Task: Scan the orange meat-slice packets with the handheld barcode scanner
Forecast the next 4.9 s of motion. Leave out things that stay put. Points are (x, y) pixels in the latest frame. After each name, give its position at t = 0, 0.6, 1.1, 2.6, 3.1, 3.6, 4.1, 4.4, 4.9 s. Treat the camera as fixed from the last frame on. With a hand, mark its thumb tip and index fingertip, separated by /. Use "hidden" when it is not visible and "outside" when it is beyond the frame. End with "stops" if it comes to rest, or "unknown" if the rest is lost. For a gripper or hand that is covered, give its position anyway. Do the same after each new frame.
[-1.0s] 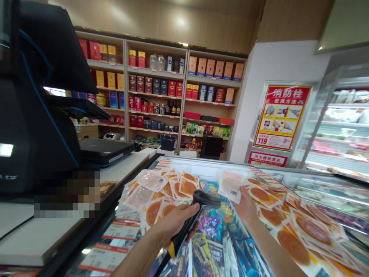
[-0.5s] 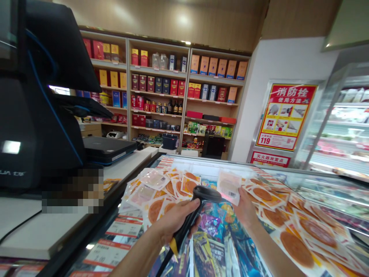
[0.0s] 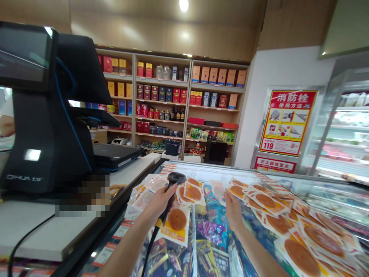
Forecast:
black handheld barcode scanner: (172, 190) (164, 193) (203, 206) (172, 194) (141, 193) (182, 198) (190, 201) (191, 207) (194, 202)
orange meat-slice packet: (220, 192) (194, 200) (194, 200) (194, 200) hidden hidden hidden hidden hidden
orange meat-slice packet: hidden (257, 201) (258, 200) (222, 195) (189, 200) (203, 210) stops
left hand: (177, 185)/(176, 197) (170, 188)/(168, 199) (206, 202)/(205, 215) (177, 188)/(176, 198) (148, 187)/(147, 198) (187, 193)/(185, 204) (194, 196)/(193, 208) (195, 199)/(193, 213) (196, 193)/(198, 205)
right hand: (221, 195)/(218, 190) (216, 195)/(215, 185) (265, 202)/(263, 198) (227, 199)/(224, 194) (189, 208)/(187, 197) (249, 198)/(252, 189) unknown

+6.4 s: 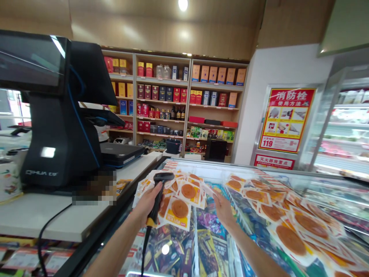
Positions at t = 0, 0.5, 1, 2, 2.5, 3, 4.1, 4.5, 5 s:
black handheld barcode scanner: (159, 189) (163, 186) (179, 189) (199, 199) (202, 198) (202, 199) (176, 188) (153, 186) (185, 191)
orange meat-slice packet: (209, 189) (197, 201) stops
orange meat-slice packet: hidden hidden (234, 185) (242, 184) (241, 184) (243, 184) (232, 184) (189, 189) (190, 190)
left hand: (164, 182)/(164, 193) (168, 180)/(169, 191) (180, 180)/(183, 191) (199, 194)/(200, 204) (202, 193)/(203, 205) (203, 196)/(202, 207) (180, 184)/(179, 195) (157, 183)/(157, 191) (187, 187)/(187, 201)
right hand: (214, 194)/(210, 189) (213, 194)/(212, 184) (232, 190)/(233, 185) (249, 192)/(248, 190) (251, 191)/(249, 190) (253, 190)/(251, 186) (235, 191)/(231, 190) (192, 198)/(188, 190) (252, 205)/(246, 194)

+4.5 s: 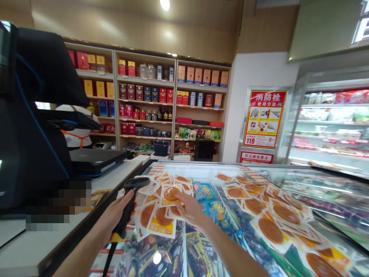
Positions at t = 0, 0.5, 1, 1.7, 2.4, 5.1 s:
black handheld barcode scanner: (131, 195) (169, 198) (187, 191) (190, 198) (167, 188) (190, 201)
orange meat-slice packet: (235, 192) (236, 191) (232, 186) (223, 188) (208, 192) (170, 195)
left hand: (137, 191)/(137, 201) (171, 193)/(171, 207) (187, 186)/(189, 201) (191, 195)/(193, 206) (173, 187)/(170, 196) (191, 202)/(190, 212)
right hand: (178, 203)/(173, 195) (237, 203)/(232, 192) (244, 184)/(239, 186) (233, 186)/(231, 191) (214, 190)/(211, 185) (236, 184)/(233, 181)

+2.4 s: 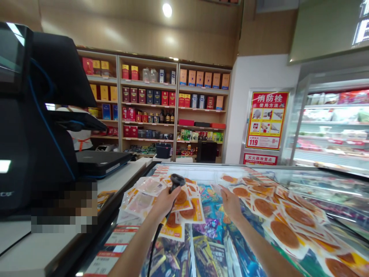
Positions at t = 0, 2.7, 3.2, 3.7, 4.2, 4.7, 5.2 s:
black handheld barcode scanner: (175, 189) (200, 201) (200, 202) (195, 196) (164, 182) (174, 182) (183, 186)
orange meat-slice packet: (218, 192) (182, 193) stops
orange meat-slice packet: hidden (236, 188) (240, 189) (237, 186) (192, 185) (196, 179) (196, 179)
orange meat-slice packet: (229, 179) (229, 179) (229, 179) (229, 179) (229, 179) (229, 179) (220, 181)
left hand: (182, 187)/(178, 196) (202, 202)/(201, 212) (203, 204)/(199, 212) (199, 197)/(195, 207) (170, 178)/(169, 189) (179, 179)/(178, 193) (186, 184)/(185, 197)
right hand: (223, 190)/(219, 186) (245, 185)/(241, 181) (245, 183)/(242, 183) (242, 182)/(239, 182) (195, 194)/(192, 187) (194, 179)/(195, 173) (219, 186)/(219, 183)

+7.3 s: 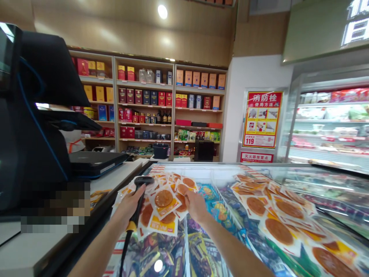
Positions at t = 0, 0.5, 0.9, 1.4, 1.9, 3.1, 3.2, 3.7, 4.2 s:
black handheld barcode scanner: (140, 192) (156, 189) (191, 199) (184, 199) (181, 195) (187, 203) (186, 202) (184, 199) (184, 198)
orange meat-slice packet: hidden hidden hidden (240, 198) (228, 188) (223, 187) stops
left hand: (148, 187)/(146, 198) (163, 184)/(161, 195) (198, 197)/(193, 210) (186, 194)/(186, 209) (182, 191)/(184, 205) (186, 195)/(193, 207) (185, 195)/(192, 207) (183, 194)/(187, 207) (182, 192)/(186, 205)
right hand: (187, 197)/(186, 198) (240, 200)/(243, 193) (234, 199)/(237, 191) (252, 208)/(240, 193) (234, 180)/(230, 184) (228, 183)/(226, 184) (228, 183)/(225, 185) (230, 183)/(227, 183) (231, 182)/(228, 184)

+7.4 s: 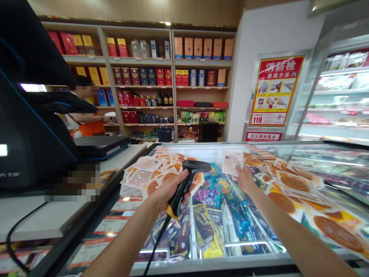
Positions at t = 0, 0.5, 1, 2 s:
left hand: (188, 171)/(192, 184) (186, 171)/(193, 181) (189, 172)/(197, 181) (192, 169)/(203, 179)

